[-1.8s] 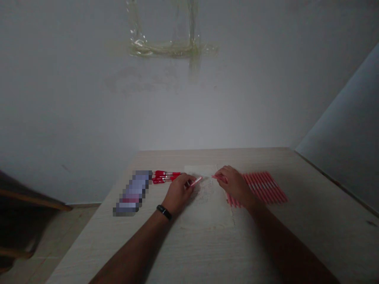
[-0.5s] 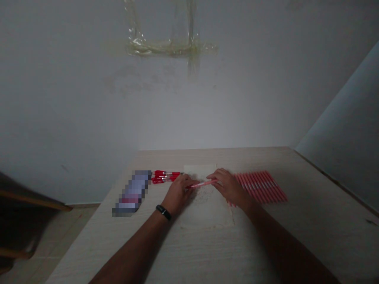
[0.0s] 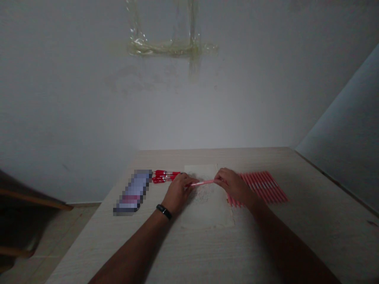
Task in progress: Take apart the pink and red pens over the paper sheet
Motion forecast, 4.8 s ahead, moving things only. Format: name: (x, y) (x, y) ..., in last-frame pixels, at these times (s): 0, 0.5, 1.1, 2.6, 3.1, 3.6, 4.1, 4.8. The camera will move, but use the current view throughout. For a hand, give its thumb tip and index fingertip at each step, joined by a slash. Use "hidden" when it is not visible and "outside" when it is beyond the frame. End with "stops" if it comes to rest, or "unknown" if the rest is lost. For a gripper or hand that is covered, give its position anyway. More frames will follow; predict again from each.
pink pen: (199, 184) (201, 184) (201, 185) (195, 187) (194, 186) (194, 185) (204, 176) (210, 190)
left hand: (195, 185)/(199, 183) (196, 185)/(200, 184) (196, 187)/(200, 186) (204, 190)/(196, 189) (203, 189)/(196, 187) (203, 189)/(196, 187) (196, 179)/(194, 181) (193, 193)/(204, 191)
right hand: (215, 180)/(217, 184) (214, 182)/(216, 183) (214, 180)/(218, 187) (210, 188)/(209, 188) (211, 187)/(209, 188) (210, 188)/(209, 188) (217, 175)/(218, 176) (209, 185)/(211, 190)

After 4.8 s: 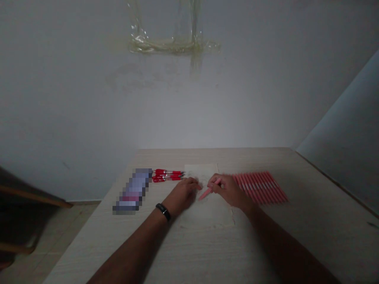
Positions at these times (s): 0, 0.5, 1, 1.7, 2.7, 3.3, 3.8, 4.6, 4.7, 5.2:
pink pen: (210, 190) (211, 190) (214, 182) (200, 178) (198, 178) (198, 178) (198, 178) (198, 178) (198, 180) (200, 183)
left hand: (193, 193)/(204, 191) (191, 193)/(203, 192) (194, 194)/(204, 192) (197, 178)/(201, 178) (194, 177)/(198, 177) (196, 177)/(199, 179) (196, 177)/(199, 178) (196, 177)/(199, 179) (197, 178)/(200, 180) (202, 183)/(203, 185)
right hand: (209, 184)/(211, 190) (210, 184)/(213, 190) (217, 176)/(218, 181) (212, 180)/(210, 178) (215, 179)/(211, 178) (214, 181)/(214, 182) (215, 181)/(214, 181) (214, 182)/(213, 181) (213, 183)/(212, 181) (206, 189)/(206, 188)

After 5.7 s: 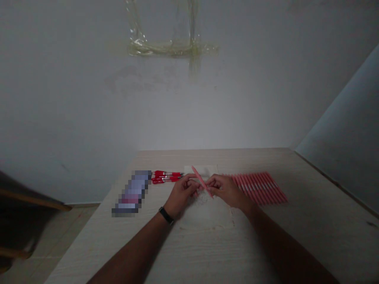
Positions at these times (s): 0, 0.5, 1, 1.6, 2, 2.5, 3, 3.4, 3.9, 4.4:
pink pen: (203, 182) (208, 177) (263, 171) (283, 189) (282, 188) stops
left hand: (200, 183)/(201, 178) (201, 193)/(203, 193) (200, 193)/(202, 192) (202, 193)/(203, 193) (203, 193)/(203, 193) (203, 193)/(203, 193) (202, 193)/(203, 192) (202, 193)/(203, 192) (200, 199)/(203, 195) (196, 197)/(200, 192)
right hand: (206, 190)/(206, 189) (212, 182)/(213, 182) (265, 176)/(265, 177) (287, 188)/(288, 190) (285, 189)/(285, 189) (285, 189)/(283, 188) (287, 188)/(288, 191) (288, 187)/(288, 189) (233, 185)/(233, 187) (212, 192)/(210, 192)

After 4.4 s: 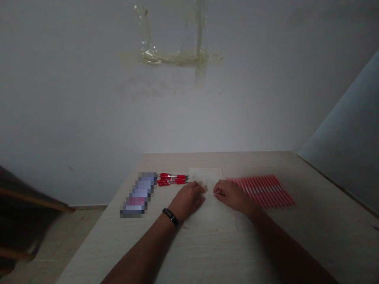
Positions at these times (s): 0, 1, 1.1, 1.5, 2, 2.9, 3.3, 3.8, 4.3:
red pen: (172, 183) (173, 184) (173, 184) (173, 189) (173, 190) (193, 193) (196, 196) stops
left hand: (202, 200)/(206, 195) (185, 187)/(185, 185) (184, 187)/(185, 185) (180, 188)/(184, 186) (180, 188)/(184, 189) (201, 192)/(204, 192) (207, 197)/(209, 193) (208, 194)/(206, 196) (206, 193)/(207, 198)
right hand: (217, 195)/(215, 195) (220, 201)/(220, 202) (220, 200)/(220, 202) (220, 199)/(220, 201) (220, 198)/(220, 201) (214, 193)/(214, 195) stops

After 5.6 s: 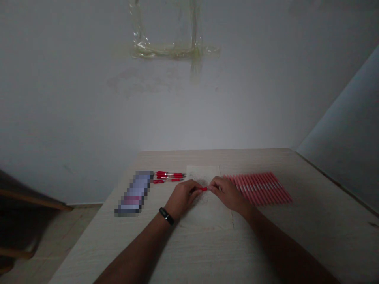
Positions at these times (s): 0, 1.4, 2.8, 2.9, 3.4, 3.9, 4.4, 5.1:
left hand: (203, 190)/(202, 192) (200, 191)/(200, 193) (197, 200)/(199, 196) (197, 200)/(199, 196) (197, 200)/(199, 197) (198, 194)/(202, 194) (200, 191)/(200, 190) (204, 191)/(206, 191)
right hand: (209, 188)/(211, 191) (224, 186)/(219, 186) (212, 187)/(212, 186) (212, 187)/(213, 186) (214, 186)/(214, 186) (210, 186)/(212, 187) (207, 189)/(209, 190) (212, 182)/(215, 196)

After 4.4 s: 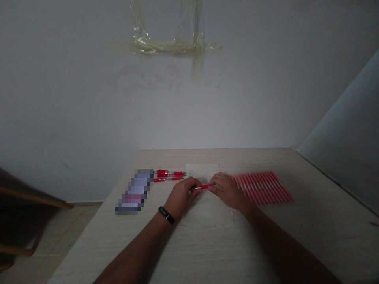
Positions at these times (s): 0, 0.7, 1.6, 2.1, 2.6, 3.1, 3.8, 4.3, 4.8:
right hand: (208, 188)/(209, 189) (213, 181)/(216, 195) (211, 184)/(214, 189) (211, 185)/(212, 186) stops

